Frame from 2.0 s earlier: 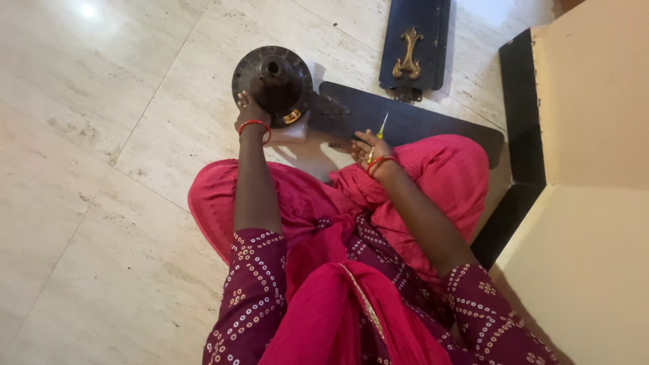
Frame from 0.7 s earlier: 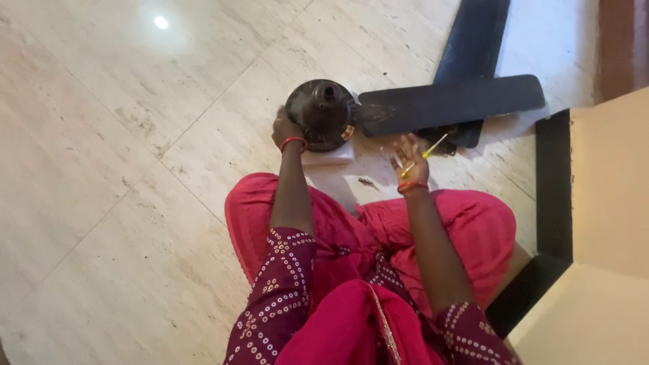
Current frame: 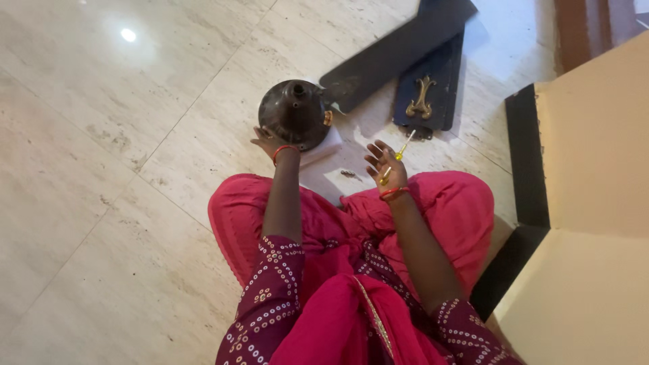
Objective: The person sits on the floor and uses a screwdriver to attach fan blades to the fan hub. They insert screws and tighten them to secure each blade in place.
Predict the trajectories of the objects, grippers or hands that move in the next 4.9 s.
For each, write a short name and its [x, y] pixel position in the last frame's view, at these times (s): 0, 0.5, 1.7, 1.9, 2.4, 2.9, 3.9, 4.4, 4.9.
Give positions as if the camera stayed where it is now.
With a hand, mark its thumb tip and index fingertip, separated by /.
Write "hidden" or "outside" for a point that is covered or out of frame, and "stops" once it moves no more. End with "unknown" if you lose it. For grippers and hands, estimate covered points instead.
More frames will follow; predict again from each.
dark fan hub with one attached blade: [296, 114] [296, 115] [288, 124] [287, 124] [287, 126] [294, 121] [299, 119] stops
black fan blade with gold ornament: [436, 63] [436, 63] [436, 63] [436, 63] [447, 54] [443, 59] [409, 52] [456, 112] [469, 106]
yellow-handled screwdriver: [399, 156] [399, 153] [469, 116] [473, 118] [451, 129] [419, 114] [438, 127] [450, 136] [451, 142]
left hand: [295, 143]/[267, 126] [287, 158]/[281, 145] [317, 153]/[311, 149] [318, 152]/[313, 148] [320, 149]/[317, 145] [344, 158]/[337, 142] [329, 130]/[337, 130] [337, 141]/[345, 147] [308, 145]/[296, 148]
right hand: [387, 151]/[378, 143] [387, 148]/[378, 143] [455, 110]/[446, 109] [456, 114]/[451, 110] [433, 117]/[435, 123] [407, 118]/[416, 120] [426, 120]/[422, 115] [436, 124]/[435, 129] [446, 127]/[440, 130]

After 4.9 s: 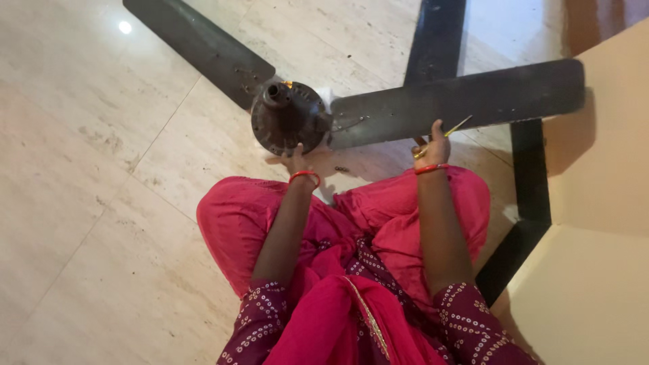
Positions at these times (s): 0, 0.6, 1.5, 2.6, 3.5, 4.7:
black fan blade with gold ornament: [454, 102] [454, 103] [427, 116] [417, 128] [412, 130] [414, 124]
yellow-handled screwdriver: [446, 135] [449, 137] [434, 141] [431, 152] [361, 145] [348, 120]
small metal screw: hidden hidden hidden hidden [338, 144] [335, 123]
left hand: [299, 145]/[287, 149] [292, 146]/[305, 148] [293, 147]/[308, 150] [326, 150]/[329, 152] [338, 143]/[335, 145] [334, 138]/[329, 137]
right hand: [440, 120]/[434, 122] [443, 121]/[439, 124] [431, 124]/[423, 126] [433, 137]/[424, 149] [346, 155]/[344, 146] [338, 124]/[338, 114]

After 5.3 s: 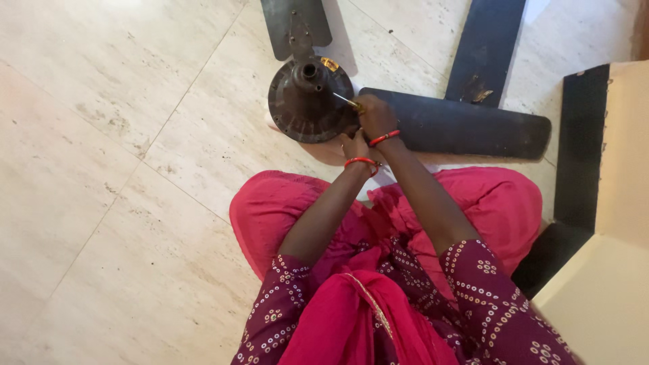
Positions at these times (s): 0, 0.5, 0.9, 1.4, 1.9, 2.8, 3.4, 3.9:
left hand: [362, 129]/[356, 126] [358, 127]/[356, 127] [357, 123]/[358, 121] [352, 124]/[359, 121] [352, 119]/[360, 118] [355, 117]/[367, 114] [356, 118]/[365, 118] [355, 117]/[359, 116]

